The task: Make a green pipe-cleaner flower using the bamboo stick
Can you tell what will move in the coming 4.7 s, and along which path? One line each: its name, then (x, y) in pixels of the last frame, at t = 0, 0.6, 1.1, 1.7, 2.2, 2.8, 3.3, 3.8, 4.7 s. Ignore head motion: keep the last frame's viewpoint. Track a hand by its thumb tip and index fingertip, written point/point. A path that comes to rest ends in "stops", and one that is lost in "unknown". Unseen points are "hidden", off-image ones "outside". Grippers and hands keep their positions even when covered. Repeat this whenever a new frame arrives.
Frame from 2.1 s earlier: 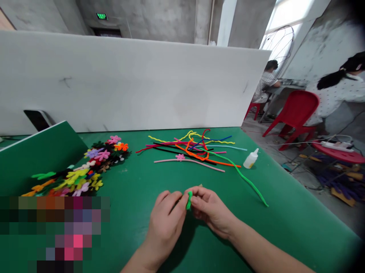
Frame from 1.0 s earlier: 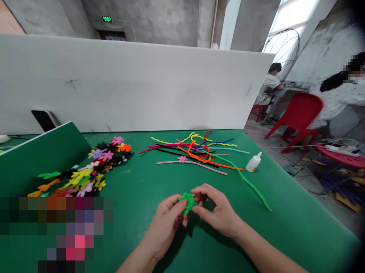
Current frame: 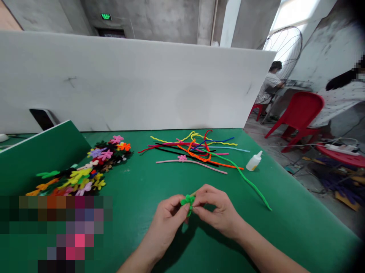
green pipe-cleaner flower: (188, 203) (192, 203) (189, 205) (191, 195) (192, 195) (187, 197) (188, 200) (189, 200) (188, 196)
left hand: (192, 204)/(191, 215) (193, 206)/(194, 221) (194, 205)/(195, 217) (194, 198)/(197, 211) (193, 198)/(194, 208) (189, 200)/(189, 209) (188, 196)/(190, 209) (193, 203)/(193, 213) (182, 190)/(189, 202)
right hand: (195, 210)/(190, 210) (194, 207)/(193, 202) (194, 208)/(189, 203) (196, 200)/(190, 203) (197, 197)/(192, 202) (191, 198)/(188, 205) (191, 194)/(192, 203) (192, 192)/(195, 203) (197, 198)/(191, 196)

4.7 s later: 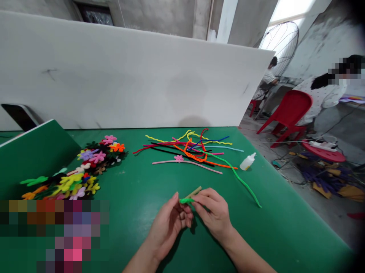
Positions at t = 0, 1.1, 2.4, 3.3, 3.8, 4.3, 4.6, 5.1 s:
green pipe-cleaner flower: (186, 201) (190, 208) (187, 204) (188, 204) (187, 204) (187, 206) stops
left hand: (181, 195)/(187, 207) (191, 207)/(190, 221) (182, 196)/(187, 207) (186, 202)/(186, 198) (189, 202)/(186, 216) (188, 203)/(186, 216) (188, 204)/(187, 219) (190, 206)/(189, 221)
right hand: (195, 202)/(189, 201) (194, 205)/(196, 211) (196, 204)/(190, 204) (194, 206)/(189, 201) stops

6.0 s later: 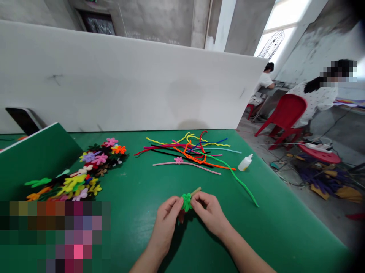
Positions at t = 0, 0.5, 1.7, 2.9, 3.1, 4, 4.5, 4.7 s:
green pipe-cleaner flower: (187, 202) (183, 202) (187, 205) (183, 202) (181, 199) (182, 202) (180, 198) (181, 198)
left hand: (184, 199)/(185, 212) (186, 200)/(185, 206) (190, 204)/(189, 216) (181, 196)/(180, 207) (184, 198)/(183, 207) (185, 201)/(183, 211) (183, 198)/(185, 203) (184, 197)/(187, 202)
right hand: (192, 202)/(195, 210) (189, 207)/(190, 214) (189, 198)/(192, 207) (185, 195)/(187, 205) (186, 197)/(186, 202) (187, 197)/(189, 205) (186, 191)/(186, 202) (191, 188)/(185, 197)

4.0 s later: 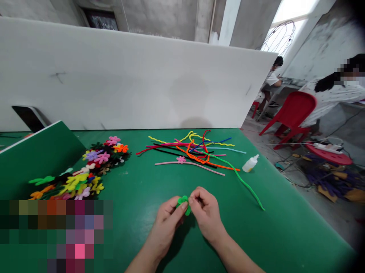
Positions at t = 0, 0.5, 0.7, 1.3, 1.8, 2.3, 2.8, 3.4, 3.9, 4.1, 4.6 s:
left hand: (188, 203)/(186, 213) (186, 200)/(188, 205) (187, 199)/(190, 204) (186, 200)/(183, 207) (189, 204)/(188, 211) (187, 201)/(184, 207) (187, 199)/(185, 208) (191, 205)/(185, 218) (188, 202)/(189, 208) (189, 205)/(187, 218) (189, 204)/(190, 215)
right hand: (190, 200)/(192, 207) (189, 193)/(189, 204) (194, 190)/(188, 198) (188, 198)/(192, 207) (192, 208)/(196, 216) (195, 193)/(195, 205) (191, 197)/(192, 205) (190, 197)/(192, 205) (190, 198)/(189, 206) (189, 196)/(190, 206) (190, 195)/(191, 201)

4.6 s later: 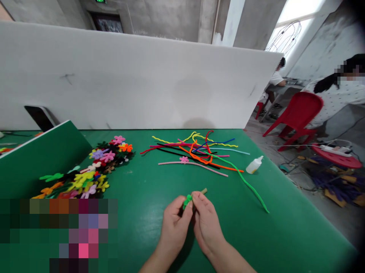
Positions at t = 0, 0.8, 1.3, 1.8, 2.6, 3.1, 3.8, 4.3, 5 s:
green pipe-cleaner flower: (188, 202) (189, 205) (190, 211) (188, 204) (188, 207) (188, 201) (189, 205) (189, 205) (192, 205)
left hand: (192, 204)/(193, 215) (192, 203)/(189, 209) (191, 201)/(188, 213) (191, 206)/(191, 219) (192, 202)/(187, 214) (189, 199)/(188, 207) (193, 203)/(189, 215) (192, 205)/(191, 216) (192, 203)/(189, 211)
right hand: (193, 194)/(194, 201) (192, 197)/(195, 207) (193, 202)/(194, 212) (191, 197)/(193, 208) (192, 197)/(195, 207) (197, 192)/(193, 198) (192, 200)/(194, 207) (191, 194)/(193, 204) (195, 193)/(196, 204)

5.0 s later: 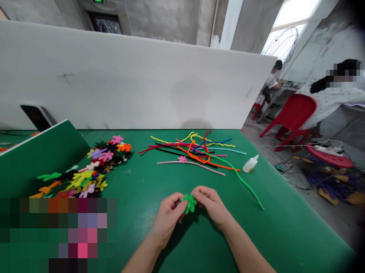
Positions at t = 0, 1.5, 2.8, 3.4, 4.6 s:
left hand: (190, 200)/(187, 208) (190, 197)/(187, 207) (193, 201)/(190, 211) (190, 198)/(188, 208) (193, 206)/(195, 218)

